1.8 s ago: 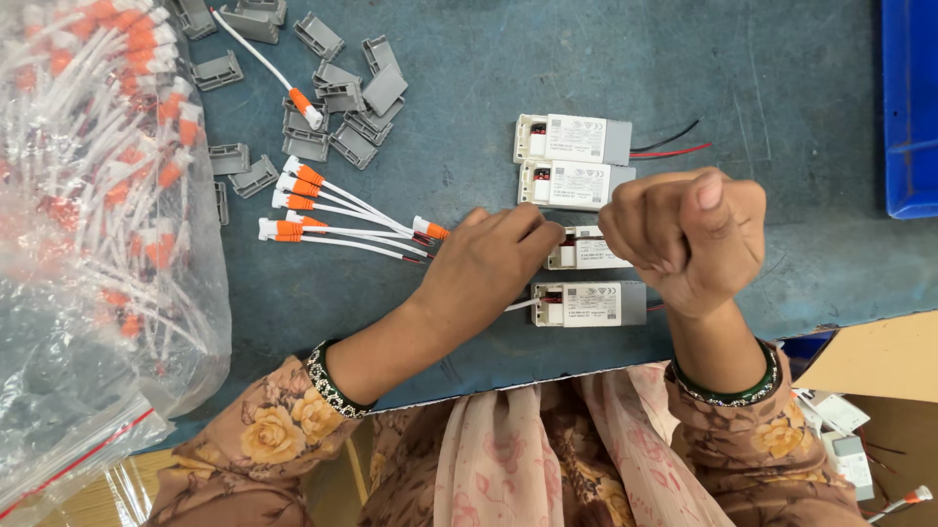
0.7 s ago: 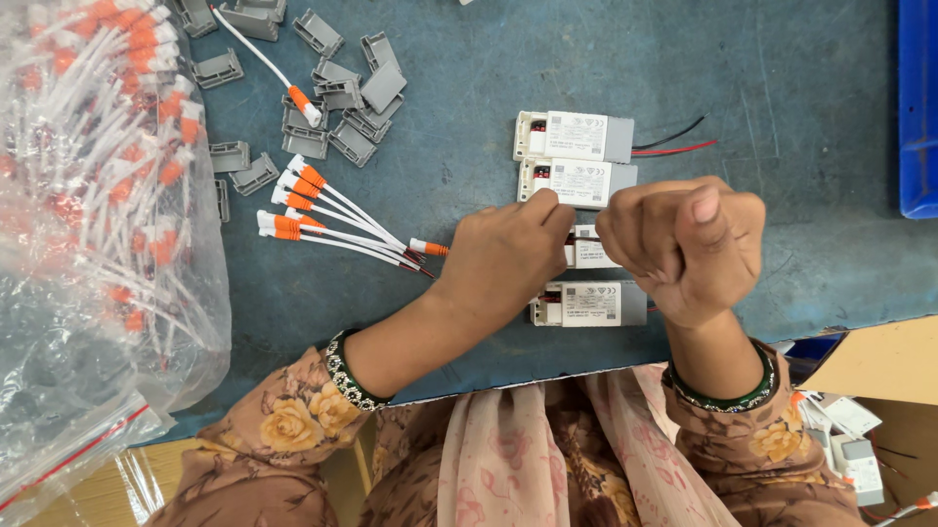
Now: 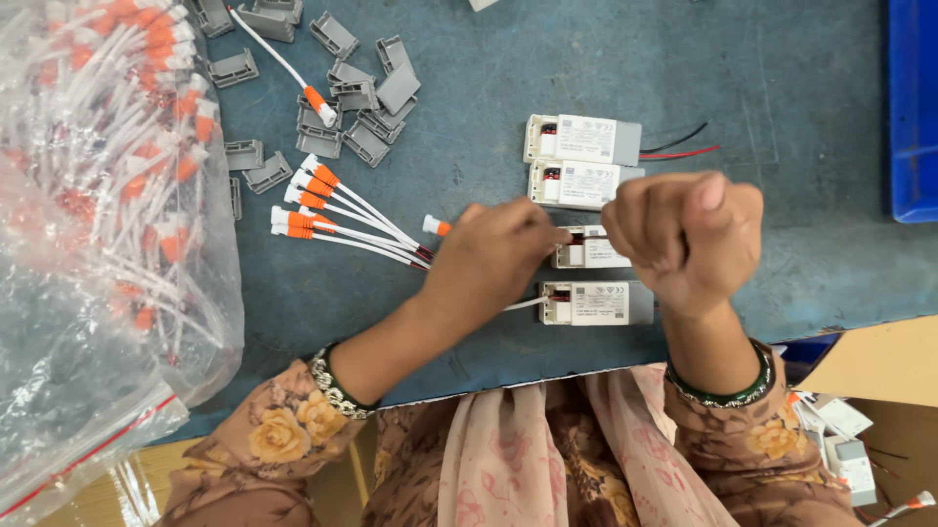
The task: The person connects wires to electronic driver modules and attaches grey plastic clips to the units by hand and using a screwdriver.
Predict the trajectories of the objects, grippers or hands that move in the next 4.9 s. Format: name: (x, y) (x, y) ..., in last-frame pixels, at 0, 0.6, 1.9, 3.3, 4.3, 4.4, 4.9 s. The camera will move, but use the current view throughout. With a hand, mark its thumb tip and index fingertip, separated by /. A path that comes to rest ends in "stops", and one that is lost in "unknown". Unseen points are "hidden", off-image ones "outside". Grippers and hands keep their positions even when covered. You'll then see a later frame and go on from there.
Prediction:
yellow-handled screwdriver: (604, 236) (855, 262) (739, 267) (725, 293) (706, 274) (751, 258) (667, 189)
white driver module: (583, 184) (583, 184) (583, 184) (583, 184) (583, 184) (583, 184) (603, 201)
white driver module: (598, 247) (616, 258) stops
white cable with orange connector: (444, 228) (408, 258) stops
white cable with orange connector: hidden (397, 206) (596, 240) (554, 280) (558, 216) (517, 175) (473, 198)
left hand: (548, 254)/(563, 239) (399, 218)/(397, 198) (589, 267)/(596, 236) (619, 291)/(604, 262) (582, 219)/(584, 218) (560, 189)/(555, 186) (551, 186)/(540, 184)
right hand: (740, 179)/(686, 265) outside (650, 240)/(651, 220) (638, 267)/(645, 257) (628, 239)/(635, 237) (665, 220)/(671, 220) outside/(790, 207)

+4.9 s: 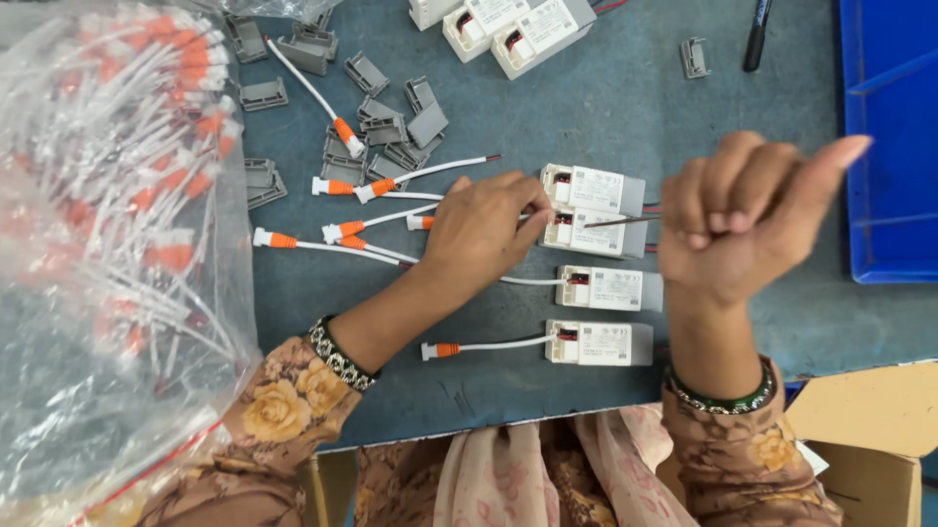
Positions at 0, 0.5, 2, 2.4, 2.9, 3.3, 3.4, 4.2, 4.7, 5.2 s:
yellow-handled screwdriver: (657, 218) (617, 207) (641, 222) (630, 226) (606, 220) (594, 214) (593, 213) (603, 210) (662, 220) (799, 306)
white driver module: (594, 231) (588, 227) (602, 236) (604, 242) (598, 240) (596, 238) (596, 237) (594, 231) (588, 226) (618, 248)
white cable with orange connector: (476, 220) (465, 196) (553, 218) (520, 230) (480, 245) (447, 257) (446, 256) (458, 227) (441, 211) (524, 287)
white cable with orange connector: (378, 250) (378, 250) (378, 250) (378, 250) (378, 250) (378, 250) (378, 250) (378, 250) (378, 250) (440, 279)
left hand: (549, 214)/(539, 212) (551, 213)/(539, 210) (566, 237)/(559, 227) (568, 243)/(562, 231) (567, 240)/(561, 220) (558, 230)/(560, 222) (557, 232)/(560, 223) (543, 237)/(544, 231) (522, 232)/(538, 211) (439, 306)/(445, 277)
right hand: (879, 164)/(758, 237) (781, 147)/(697, 232) (800, 160)/(733, 249) (779, 156)/(720, 248) (714, 150)/(688, 240) (684, 147)/(660, 237) (682, 148)/(658, 236) (696, 157)/(662, 241) (834, 162)/(756, 238) (886, 297)/(868, 332)

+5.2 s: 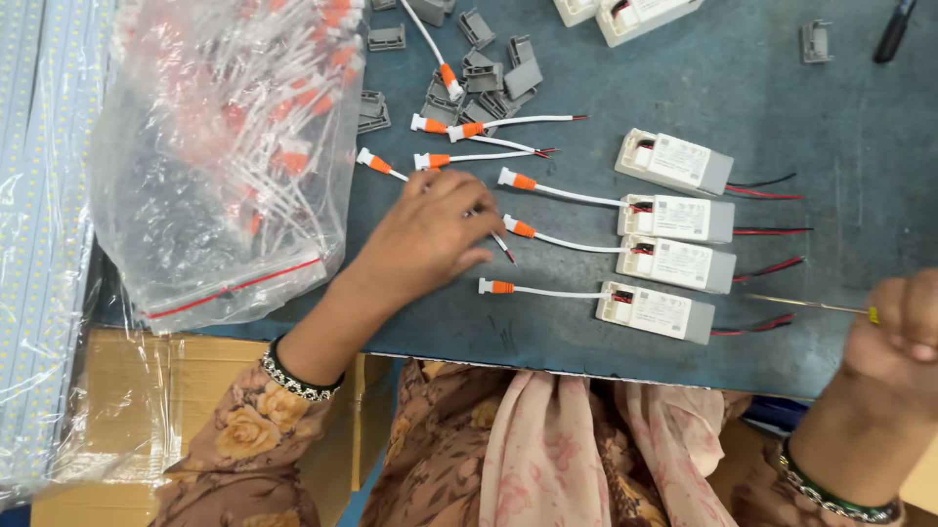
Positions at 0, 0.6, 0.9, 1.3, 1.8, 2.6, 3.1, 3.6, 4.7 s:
yellow-handled screwdriver: (865, 312) (787, 277) (776, 276) (766, 273) (766, 273) (907, 210) (758, 136) (713, 158) (707, 164)
white driver module: (674, 162) (674, 162) (674, 162) (674, 162) (674, 162) (664, 161) (668, 176) (668, 181) (664, 183)
white cable with orange connector: (490, 231) (624, 193) (669, 233) (625, 268) (669, 242) (535, 126) (521, 131) (519, 139) (513, 160)
left hand: (485, 260)/(495, 232) (633, 206)/(628, 189) (688, 244)/(681, 224) (682, 237)/(670, 227) (679, 242)/(674, 251) (623, 133)/(609, 130) (628, 158)/(614, 155) (624, 164)/(612, 159) (634, 175)/(625, 167)
right hand: outside (727, 242)/(730, 237) (698, 237)/(706, 226) (695, 239)/(703, 238) (697, 243)/(707, 225) outside/(860, 210) outside/(808, 151) (928, 96)/(799, 177) (917, 100)/(796, 191)

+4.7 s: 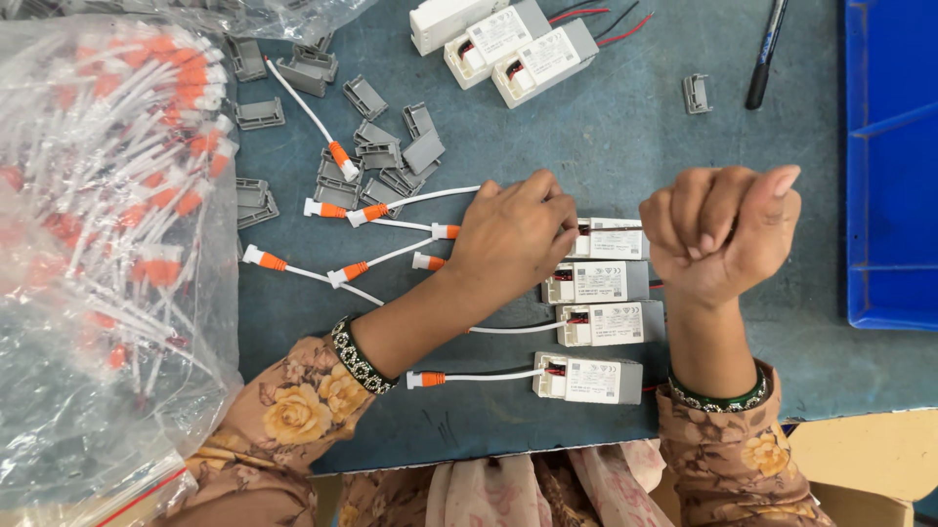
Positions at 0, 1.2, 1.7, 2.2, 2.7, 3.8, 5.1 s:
white cable with orange connector: (454, 231) (459, 229) (458, 238) (460, 236) (463, 251) (468, 240) (490, 194)
left hand: (573, 235)/(563, 229) (577, 224)/(573, 219) (582, 229)/(578, 216) (575, 228)/(576, 217) (576, 231)/(579, 216) (580, 224)/(580, 212) (568, 239)/(574, 233)
right hand: (806, 174)/(719, 251) (757, 158)/(693, 236) (748, 167)/(687, 232) (747, 160)/(688, 230) (738, 156)/(685, 228) (734, 163)/(681, 232) (742, 160)/(686, 237)

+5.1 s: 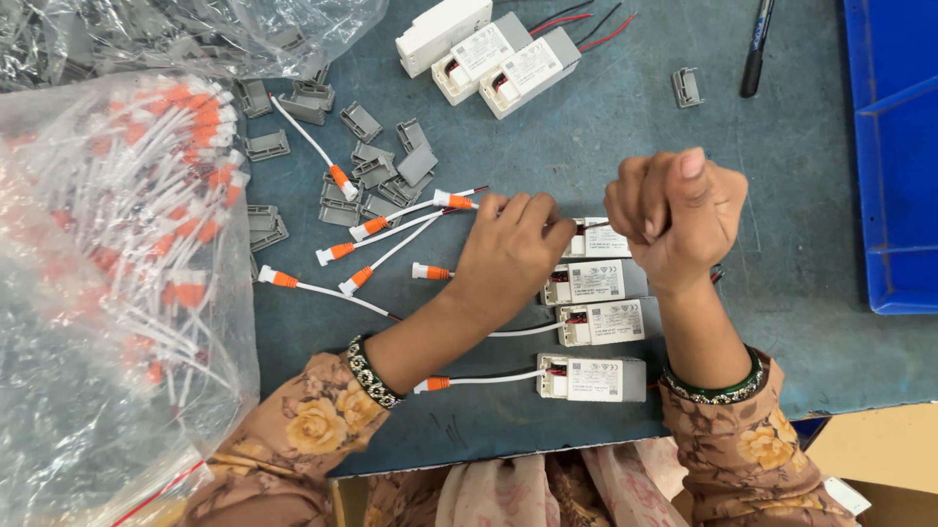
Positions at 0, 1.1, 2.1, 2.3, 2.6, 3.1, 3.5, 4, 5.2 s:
yellow-handled screwdriver: (607, 224) hidden (737, 194) stops
white driver module: (591, 378) (591, 378) (591, 378) (591, 378) (591, 378) (591, 378) (591, 378) (612, 386) (622, 383)
white cable with orange connector: (472, 203) (488, 223) (499, 231) stops
white cable with orange connector: (476, 381) (476, 381) (476, 381) (476, 381) (476, 381) (476, 381) (476, 381) (557, 399) (551, 392)
grey plastic clip: hidden hidden (442, 182) (505, 300) (535, 337) (540, 340) (589, 378) (602, 390) (592, 391)
grey plastic clip: hidden hidden (461, 152) (527, 257) (546, 296) (536, 296) (511, 320) hidden hidden
left hand: (554, 240)/(560, 234) (541, 232)/(540, 228) (455, 139)/(471, 124) (515, 235)/(542, 228) (533, 276)/(562, 267) (513, 280)/(543, 269) (511, 288)/(528, 299) (559, 414)/(550, 392) (560, 400)/(544, 371)
right hand: (704, 156)/(663, 233) (622, 250)/(624, 215) (701, 351)/(704, 333) (632, 369)/(641, 345) (538, 356)/(557, 326) (536, 363)/(555, 337) (594, 400)/(607, 360) (606, 418)/(606, 377) (608, 368)/(615, 385)

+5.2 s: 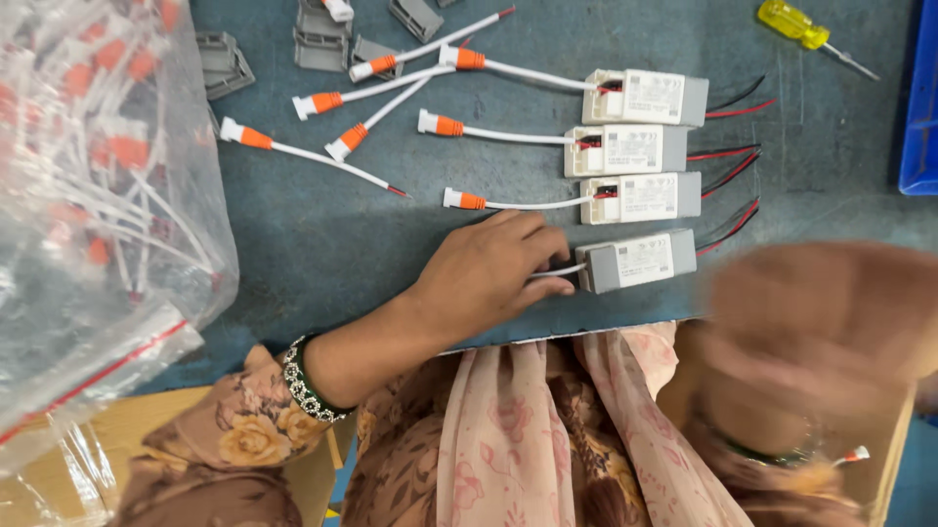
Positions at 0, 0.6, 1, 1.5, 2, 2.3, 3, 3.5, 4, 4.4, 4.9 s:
white driver module: (626, 151) (626, 151) (626, 151) (637, 139) (629, 131) stops
white driver module: (640, 198) (640, 198) (640, 198) (653, 195) (642, 191) (637, 196) (629, 198) (619, 198) (611, 203) (627, 229) (627, 229)
white cable with orange connector: (510, 205) (510, 205) (510, 205) (483, 174) (575, 194) (579, 195) (576, 197) (577, 193) (576, 193) (572, 196) (525, 181)
white cable with orange connector: (554, 272) (521, 283) stops
grey plastic clip: hidden (570, 219) (612, 244) (657, 194) (632, 186) (624, 194) (616, 200) (610, 197) (609, 198) (606, 202) hidden
left hand: (563, 280)/(548, 250) (561, 212)/(603, 176) (593, 245)/(608, 258) (612, 219)/(629, 186) (567, 203)/(562, 190) (566, 201)/(560, 192) (570, 202)/(560, 196) (570, 193)/(561, 191) (573, 190)/(563, 188) (570, 201)/(558, 173) outside
right hand: (635, 247)/(636, 267) (561, 258)/(596, 187) (601, 281)/(622, 212) (656, 225)/(682, 164) (636, 217)/(632, 158) (633, 228)/(625, 173) (630, 229)/(623, 175) (628, 226)/(619, 173) (628, 228)/(616, 186) (626, 149)/(639, 169) (628, 113)/(634, 193)

